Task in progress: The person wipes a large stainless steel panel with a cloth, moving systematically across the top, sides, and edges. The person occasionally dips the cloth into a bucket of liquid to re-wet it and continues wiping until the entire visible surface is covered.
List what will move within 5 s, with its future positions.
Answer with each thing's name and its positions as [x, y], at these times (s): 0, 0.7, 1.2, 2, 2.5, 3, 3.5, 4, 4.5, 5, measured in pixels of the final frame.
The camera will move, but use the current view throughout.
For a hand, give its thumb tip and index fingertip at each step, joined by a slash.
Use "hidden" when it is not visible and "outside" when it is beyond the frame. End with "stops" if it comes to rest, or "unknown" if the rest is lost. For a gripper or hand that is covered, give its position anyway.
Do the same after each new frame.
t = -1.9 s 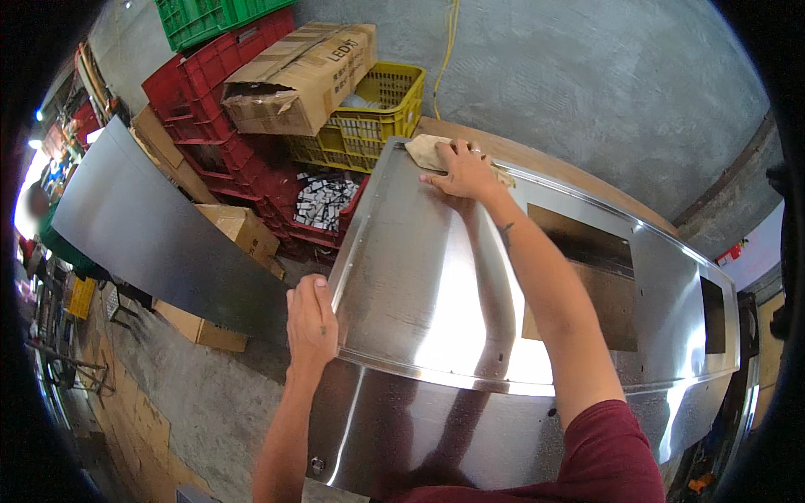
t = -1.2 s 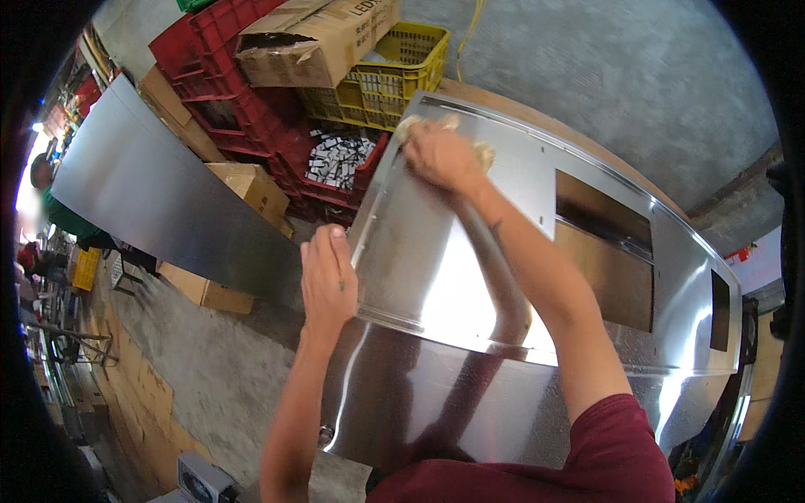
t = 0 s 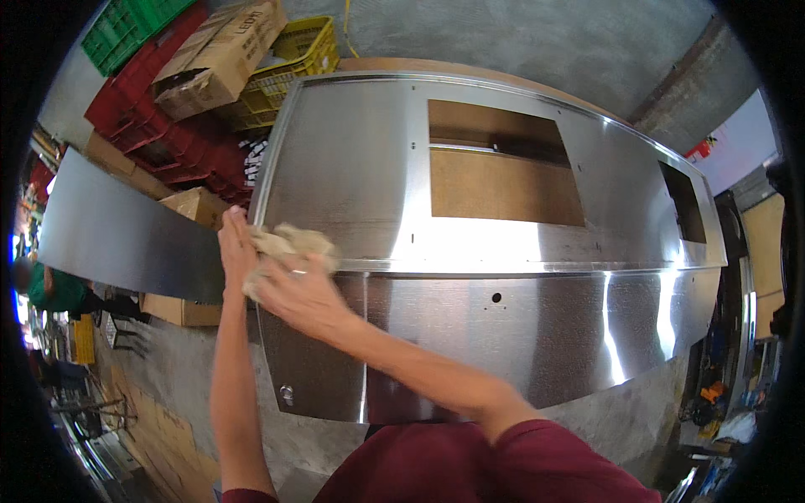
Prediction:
beige cloth: [292, 249] [603, 229] [409, 220] [584, 235] [228, 254] [339, 249] [593, 270] [234, 381] [237, 262] [295, 85]
left hand: [235, 210]/[242, 216] [232, 215]/[236, 216] [233, 213]/[225, 208] [252, 215]/[246, 206] [180, 252]/[209, 238] [198, 297]/[214, 283] [297, 430]/[298, 421] [232, 391]/[236, 366] [229, 267]/[230, 248] [291, 82]/[296, 88]
right hand: [278, 291]/[280, 275] [614, 230]/[618, 233] [403, 238]/[407, 230] [588, 226]/[590, 229] [239, 290]/[238, 276] [353, 286]/[330, 281] [583, 287]/[588, 280] [279, 367]/[257, 333] [301, 230]/[308, 205] [304, 239]/[308, 207]

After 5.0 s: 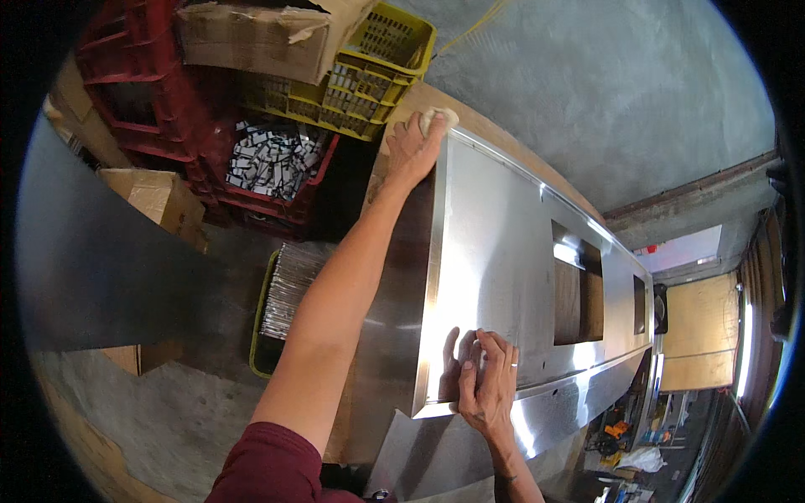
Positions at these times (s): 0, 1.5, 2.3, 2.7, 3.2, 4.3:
beige cloth: [436, 121] [377, 219] [342, 193] [392, 172] [349, 356] [390, 353]
left hand: [446, 122]/[423, 118] [374, 193]/[358, 195] [346, 193]/[350, 195] [397, 190]/[392, 186] [350, 361]/[352, 350] [397, 357]/[386, 327]
right hand: [472, 366]/[484, 334] [479, 377]/[483, 336] [480, 385]/[481, 341] [477, 380]/[480, 336] stops

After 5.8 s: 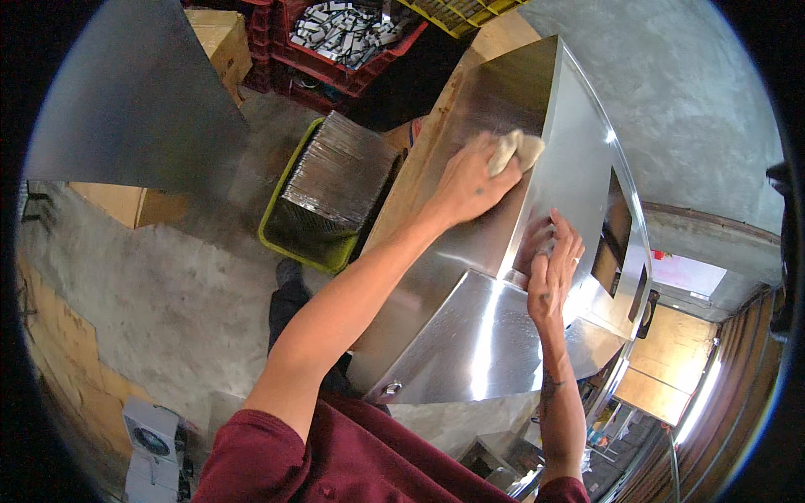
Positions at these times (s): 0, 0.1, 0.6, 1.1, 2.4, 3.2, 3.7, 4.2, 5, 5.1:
beige cloth: [516, 151] [478, 192] [425, 149] [357, 329] [357, 334] [341, 402] [413, 418] [559, 316] [558, 337] [509, 313]
left hand: [516, 172]/[505, 155] [482, 228]/[475, 205] [429, 183]/[422, 167] [365, 345]/[360, 328] [354, 365]/[355, 341] [335, 418]/[329, 403] [365, 467]/[387, 412] [227, 354]/[223, 339] [250, 290]/[251, 280] [235, 321]/[235, 310]
right hand: [542, 258]/[555, 212] [542, 259]/[554, 214] [543, 261]/[555, 214] [542, 260]/[554, 215] [539, 231]/[554, 195] [537, 244]/[563, 219] [396, 433]/[422, 416] [545, 315]/[551, 306] [551, 331]/[558, 334] [504, 309]/[519, 314]

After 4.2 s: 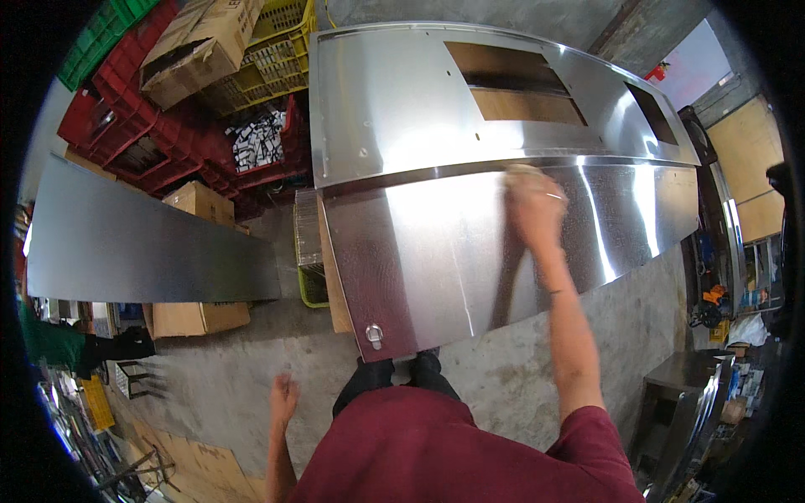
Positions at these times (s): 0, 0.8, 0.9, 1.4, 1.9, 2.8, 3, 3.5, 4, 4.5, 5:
beige cloth: [528, 182] [551, 202] [465, 214] [382, 297] [450, 313] [352, 329] [415, 307] [345, 328] [440, 307] [520, 286] [350, 338]
left hand: [293, 379]/[289, 371] [269, 310]/[272, 306] [287, 349]/[287, 343] [308, 396]/[311, 394] [389, 433]/[392, 431] [479, 441]/[482, 436] [482, 448]/[484, 441] [543, 419]/[543, 413] [543, 410]/[546, 404] [524, 430]/[525, 423] [514, 437]/[515, 431]
right hand: [512, 193]/[511, 181] [535, 202]/[551, 200] [455, 214]/[476, 209] [367, 312]/[354, 299] [440, 334]/[425, 324] [374, 344]/[355, 348] [429, 327]/[409, 332] [385, 334]/[375, 333] [471, 329]/[459, 329] [547, 291]/[536, 291] [385, 339]/[374, 341]

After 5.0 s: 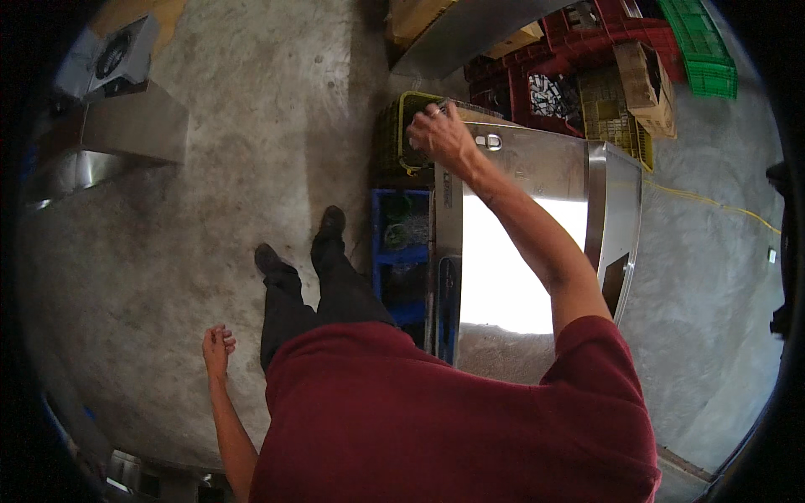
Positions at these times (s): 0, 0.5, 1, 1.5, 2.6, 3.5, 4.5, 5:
beige cloth: [440, 113] [484, 169] [472, 336] [526, 132] [556, 150] [494, 169] [597, 277] [552, 420]
left hand: [220, 326]/[226, 325] [234, 359]/[240, 361] [205, 265]/[207, 271] [231, 215]/[229, 220] [318, 86]/[315, 93] [337, 78]/[331, 84] [659, 220]/[650, 217] [644, 274]/[635, 270]
right hand: [428, 151]/[423, 139] [443, 175]/[449, 151] [447, 337]/[464, 325] [499, 123]/[523, 117] [537, 145]/[562, 134] [467, 187]/[488, 172] [584, 283]/[596, 275] [550, 421]/[553, 423]

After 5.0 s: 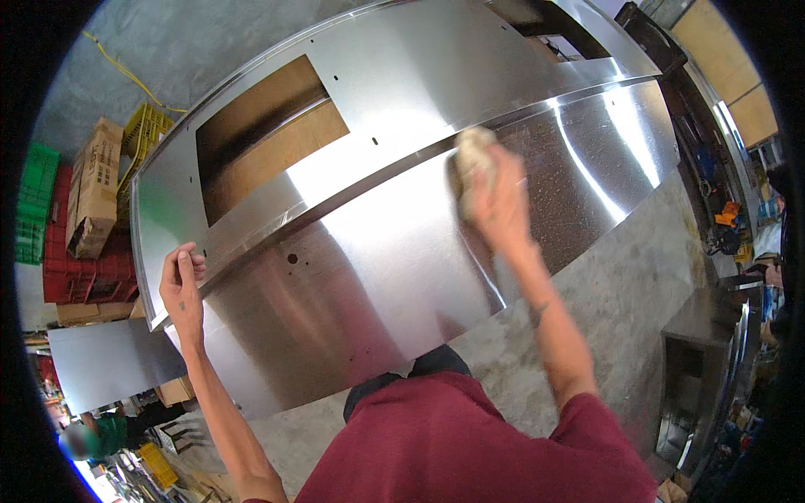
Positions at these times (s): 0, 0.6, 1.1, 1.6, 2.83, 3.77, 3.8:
beige cloth: [474, 163] [476, 189] [350, 314] [548, 202] [486, 230] [611, 153] [589, 154]
left hand: [183, 252]/[193, 245] [230, 185]/[232, 179] [224, 190]/[221, 184] [227, 191]/[223, 185] [252, 169]/[249, 163] [206, 204]/[201, 203] [206, 203]/[201, 202]
right hand: [476, 173]/[483, 148] [482, 205]/[470, 185] [349, 330]/[330, 314] [536, 228]/[536, 201] [481, 243]/[504, 231] [603, 170]/[608, 171] [577, 180]/[581, 177]

